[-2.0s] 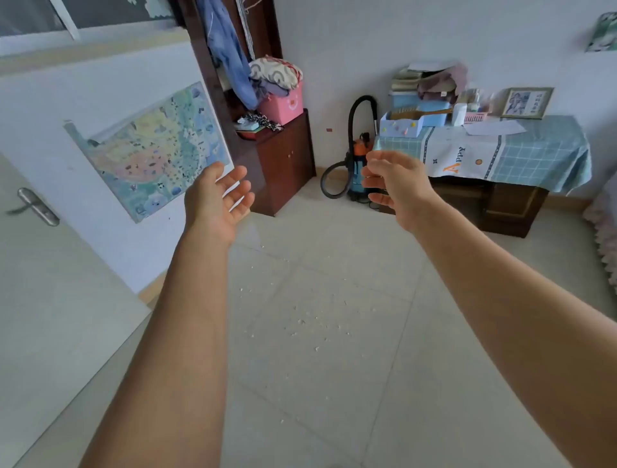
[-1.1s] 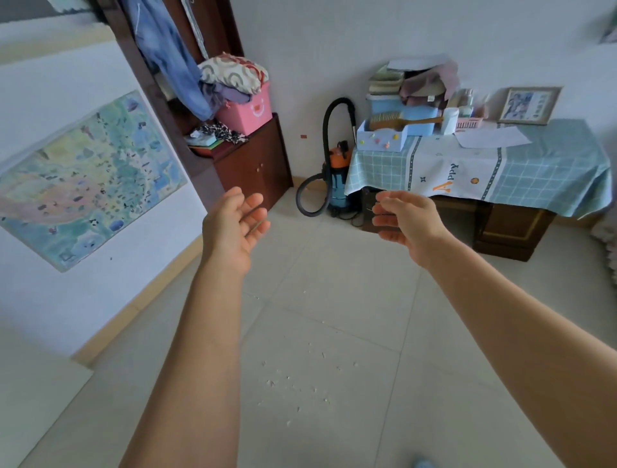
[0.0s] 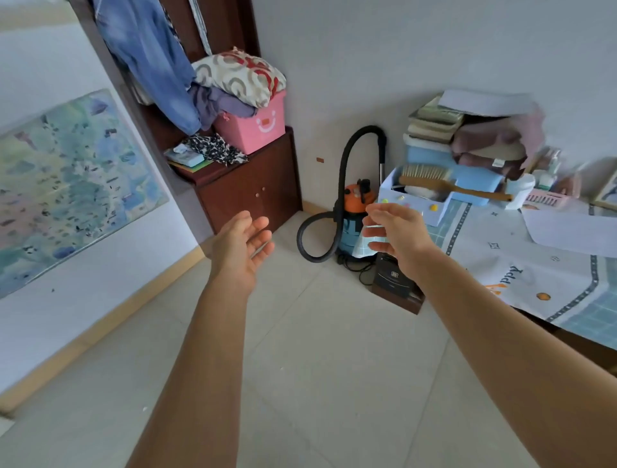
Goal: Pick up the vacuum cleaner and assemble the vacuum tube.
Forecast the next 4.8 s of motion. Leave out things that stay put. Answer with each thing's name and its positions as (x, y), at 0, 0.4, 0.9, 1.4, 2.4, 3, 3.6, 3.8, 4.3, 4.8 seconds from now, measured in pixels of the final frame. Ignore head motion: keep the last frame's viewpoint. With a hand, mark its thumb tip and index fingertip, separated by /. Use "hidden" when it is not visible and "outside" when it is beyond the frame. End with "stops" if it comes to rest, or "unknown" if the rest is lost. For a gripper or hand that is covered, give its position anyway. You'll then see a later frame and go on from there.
metal vacuum tube with black nozzle and hose: (382, 172) (382, 172) (382, 172) (382, 172) (377, 178) (384, 185) (356, 195) (345, 199) (314, 209) (272, 240)
left hand: (247, 215)/(250, 213) (278, 171)/(280, 171) (307, 139)/(307, 142) (302, 140)/(303, 144) (330, 152)/(331, 156) (333, 167)/(335, 171) (328, 178)/(330, 181) (326, 183)/(328, 188) (314, 202)/(319, 203) (275, 224)/(281, 220)
right hand: (375, 213)/(366, 210) (357, 170)/(350, 169) (358, 136)/(353, 135) (334, 137)/(331, 137) (371, 159)/(369, 161) (385, 165)/(379, 165) unknown

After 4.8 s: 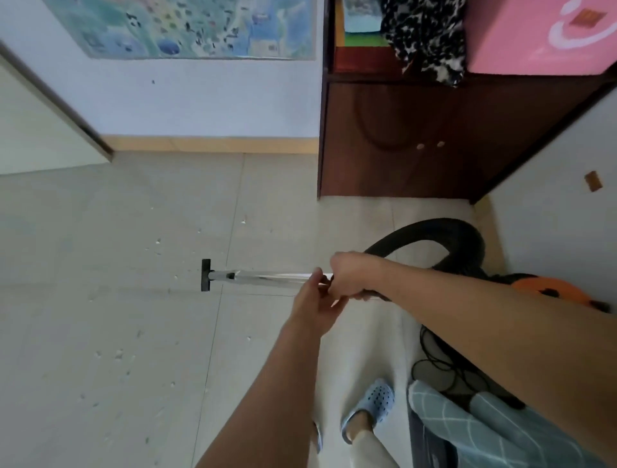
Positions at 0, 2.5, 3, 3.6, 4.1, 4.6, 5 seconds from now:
orange and blue vacuum cleaner canister: (545, 297) (530, 319) (496, 317) (430, 298) (385, 294) stops
metal vacuum tube with black nozzle and hose: (304, 281) (374, 275) (338, 278) (295, 285) (264, 298) (256, 300) (251, 301)
left hand: (324, 272)/(331, 284) (394, 286)/(386, 290) (361, 291)/(353, 295) (315, 299)/(310, 303) (287, 310)/(279, 313) (280, 309)/(273, 312) (275, 311)/(269, 313)
right hand: (340, 292)/(349, 292) (552, 320)/(561, 323) (501, 297)/(502, 307) (428, 295)/(426, 297) (395, 307)/(389, 309) (379, 294)/(373, 277) (380, 301)/(374, 275)

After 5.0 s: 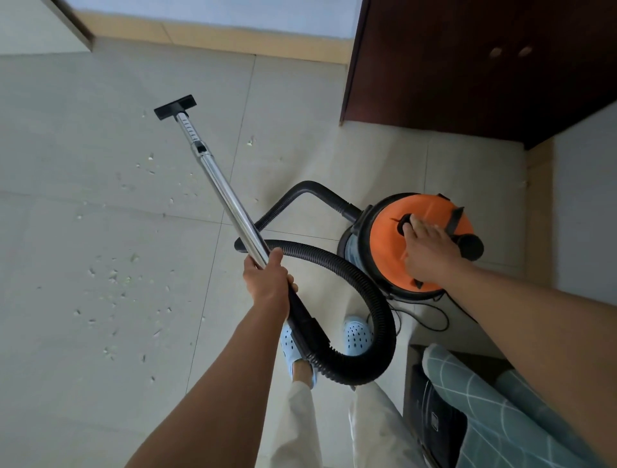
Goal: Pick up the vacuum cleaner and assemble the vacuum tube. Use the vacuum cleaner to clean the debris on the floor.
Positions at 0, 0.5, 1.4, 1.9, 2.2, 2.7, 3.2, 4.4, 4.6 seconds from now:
metal vacuum tube with black nozzle and hose: (251, 234) (244, 238) (196, 192) (221, 192) (212, 172) (216, 175) (228, 190) (235, 286) (232, 301)
left hand: (280, 251)/(272, 252) (276, 255)/(271, 260) (215, 201)/(209, 207) (237, 205)/(231, 215) (234, 186)/(229, 197) (240, 186)/(240, 202) (252, 206)/(251, 220) (263, 286)/(264, 299) (261, 303)/(265, 318)
right hand: (413, 252)/(409, 220) (345, 250)/(352, 263) (289, 320)/(300, 343) (256, 255)/(255, 301) (193, 241)/(205, 255) (202, 229)/(216, 239) (212, 255)/(224, 262) (233, 351)/(242, 373) (231, 377)/(238, 399)

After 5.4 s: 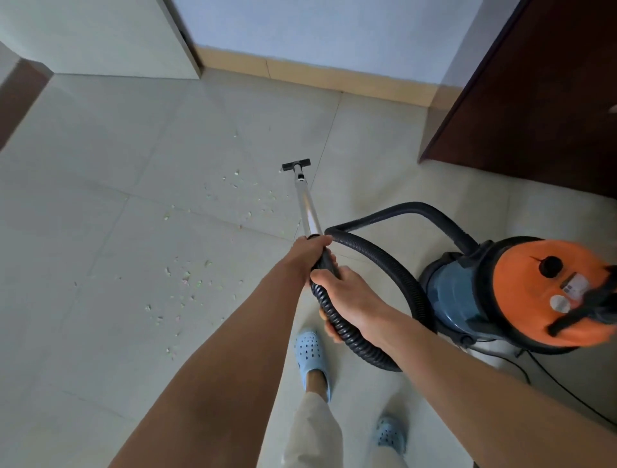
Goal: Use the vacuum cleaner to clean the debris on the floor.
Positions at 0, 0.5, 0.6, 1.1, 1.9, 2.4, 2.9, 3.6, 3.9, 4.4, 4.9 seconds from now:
metal vacuum tube with black nozzle and hose: (311, 225) (309, 215) (304, 218) (266, 169) (288, 190) (309, 219) (315, 256) (326, 320) (332, 347) (315, 359) (308, 433)
left hand: (333, 241)/(326, 244) (322, 240)/(318, 244) (318, 240)/(314, 246) (283, 190)/(281, 193) (303, 209)/(300, 215) (325, 237)/(322, 242) (333, 271)/(330, 277) (345, 329)/(342, 336) (349, 353)/(346, 361) (331, 362)/(329, 370) (327, 427)/(323, 437)
right hand: (314, 278)/(316, 290) (291, 260)/(297, 274) (284, 258)/(289, 275) (257, 227)/(274, 227) (291, 236)/(298, 245) (321, 274)/(333, 284) (330, 324)/(339, 332) (350, 413)/(354, 415) (357, 453)/(359, 456) (332, 461)/(336, 464) outside

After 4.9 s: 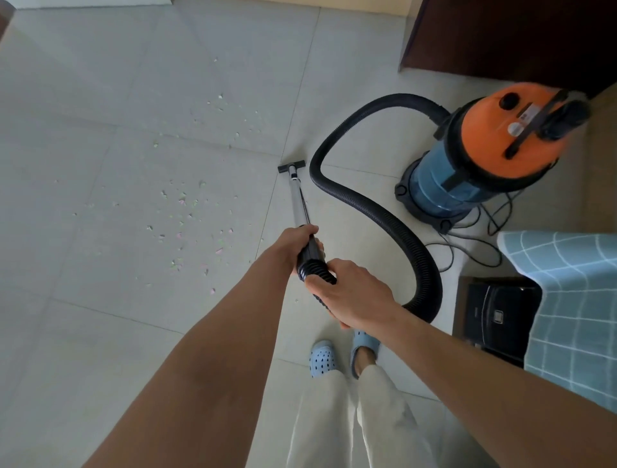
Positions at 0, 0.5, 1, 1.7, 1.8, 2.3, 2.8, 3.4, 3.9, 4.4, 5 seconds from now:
metal vacuum tube with black nozzle and hose: (302, 217) (305, 266) (331, 316) (275, 359) (270, 367) (280, 418) outside outside outside outside (4, 429)
left hand: (319, 232)/(316, 240) (322, 272)/(318, 280) (346, 321)/(343, 331) (297, 356)/(295, 364) (293, 364)/(292, 375) (306, 414)/(305, 425) (301, 463)/outside outside outside outside (76, 407)/(73, 406)
right hand: (311, 278)/(320, 288) (315, 338)/(324, 343) (347, 408)/(355, 405) (293, 458)/(303, 458) (291, 467)/(302, 466) outside outside outside outside outside outside

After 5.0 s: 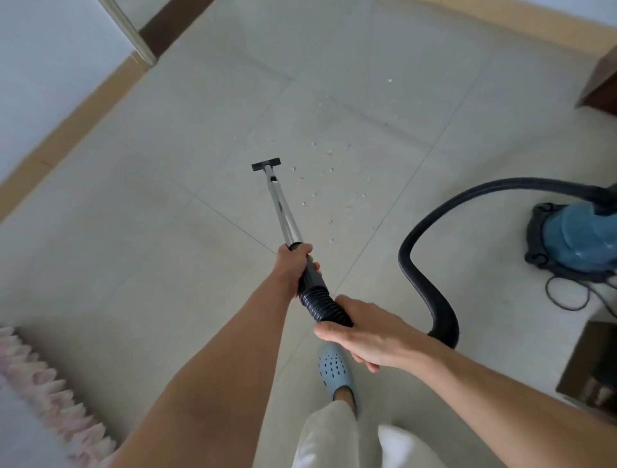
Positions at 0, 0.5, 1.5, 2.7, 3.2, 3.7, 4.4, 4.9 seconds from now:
metal vacuum tube with black nozzle and hose: (290, 232) (239, 240) (239, 258) (240, 167) (221, 132) (236, 141) (282, 157) (295, 160)
left hand: (311, 249)/(304, 250) (265, 252)/(261, 255) (263, 259)/(263, 265) (264, 177)/(265, 181) (242, 146)/(243, 149) (259, 156)/(259, 161) (304, 172)/(305, 177) (314, 174)/(315, 179)
right hand: (317, 327)/(336, 329) (269, 303)/(277, 286) (284, 287)/(287, 275) (274, 191)/(277, 183) (247, 153)/(249, 144) (259, 165)/(264, 156) (318, 184)/(321, 174) (335, 187)/(336, 178)

